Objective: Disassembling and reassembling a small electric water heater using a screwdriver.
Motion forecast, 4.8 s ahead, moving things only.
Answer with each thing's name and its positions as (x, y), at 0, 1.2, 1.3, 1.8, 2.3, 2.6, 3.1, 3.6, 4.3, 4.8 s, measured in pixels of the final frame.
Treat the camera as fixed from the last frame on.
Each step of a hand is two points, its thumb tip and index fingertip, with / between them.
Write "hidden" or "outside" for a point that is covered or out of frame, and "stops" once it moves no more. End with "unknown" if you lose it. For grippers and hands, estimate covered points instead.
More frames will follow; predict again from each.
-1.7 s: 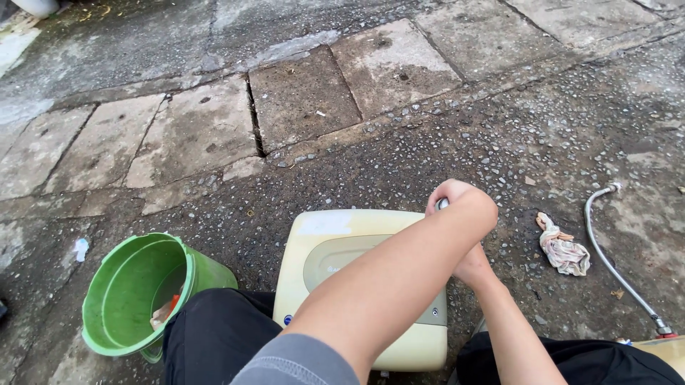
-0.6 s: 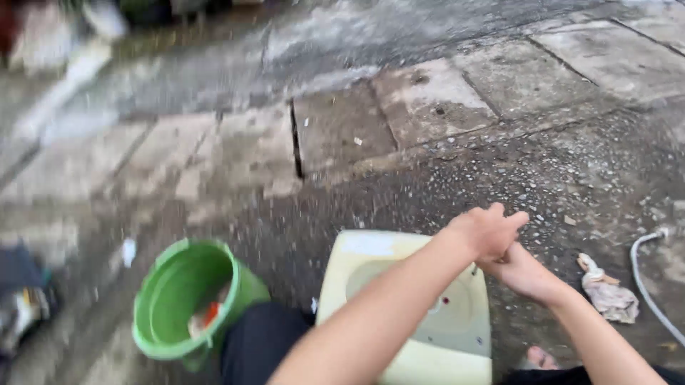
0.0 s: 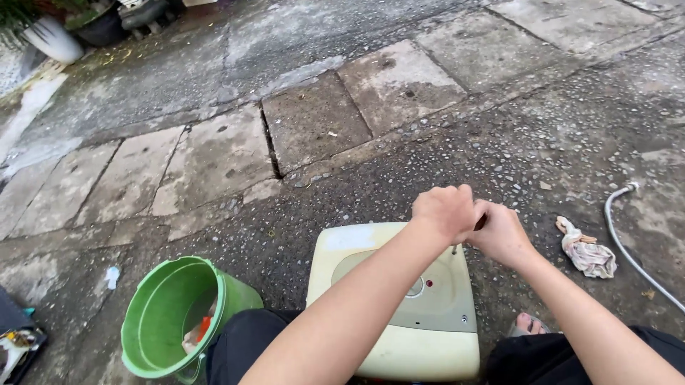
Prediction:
left hand: (477, 203)/(462, 203) (478, 216)/(474, 218) (477, 217)/(478, 218) (472, 214)/(480, 212) (470, 209)/(463, 202) (470, 227)/(474, 212) (475, 207)/(472, 204) (466, 208)/(460, 205) (475, 208)/(466, 205) (476, 209)/(466, 206)
right hand: (461, 235)/(470, 226) (471, 241)/(472, 233) (473, 242)/(469, 235) (468, 241)/(464, 225) (453, 240)/(454, 224) (456, 240)/(455, 235) (466, 241)/(463, 232) (463, 233)/(459, 232) (465, 233)/(468, 224) (461, 226)/(465, 230)

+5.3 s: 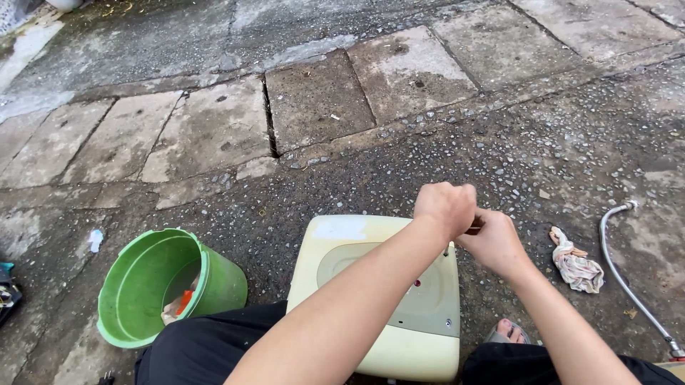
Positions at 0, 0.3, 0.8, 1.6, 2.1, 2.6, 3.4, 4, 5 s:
screwdriver with gray and navy handle: (466, 227) hidden hidden hidden hidden (424, 229) (194, 258) (214, 249) (239, 254)
small gray screw cap: hidden hidden hidden hidden hidden hidden (424, 280) (458, 319) (456, 316)
left hand: (466, 205)/(458, 208) (486, 214)/(471, 209) (474, 211)/(467, 213) (471, 229)/(479, 230) (454, 225)/(454, 218) (420, 229)/(416, 231) (186, 271)/(189, 239) (205, 266)/(208, 230) (228, 269)/(243, 235)
right hand: (454, 237)/(458, 231) (471, 232)/(472, 237) (460, 236)/(466, 238) (448, 249)/(453, 235) (447, 243)/(451, 237) (431, 262)/(445, 254) (423, 285)/(425, 277) (464, 329)/(467, 321) (461, 326)/(460, 321)

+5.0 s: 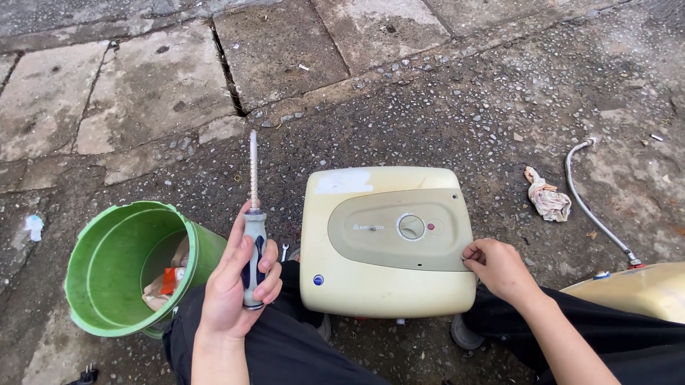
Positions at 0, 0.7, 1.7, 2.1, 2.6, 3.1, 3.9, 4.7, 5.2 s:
screwdriver with gray and navy handle: (255, 221) (257, 224) (252, 223) (242, 222) (235, 220) (237, 216) (235, 220) (241, 219) (338, 252)
small gray screw cap: (372, 228) (372, 228) (372, 228) (372, 228) (389, 208) (446, 187) (449, 188) (447, 188) hidden
left hand: (248, 239)/(253, 199) (249, 238)/(255, 201) (244, 237)/(250, 201) (236, 235)/(241, 199) (231, 231)/(235, 200) (232, 227)/(235, 194) (235, 230)/(237, 196) (240, 229)/(242, 196) (353, 270)/(337, 233)
right hand: (471, 265)/(468, 261) (467, 263)/(466, 257) (469, 261)/(474, 255) (400, 240)/(399, 222) (400, 218)/(399, 210) (456, 196)/(459, 191) (454, 210)/(455, 196) (449, 215)/(454, 193) (476, 250)/(459, 240)

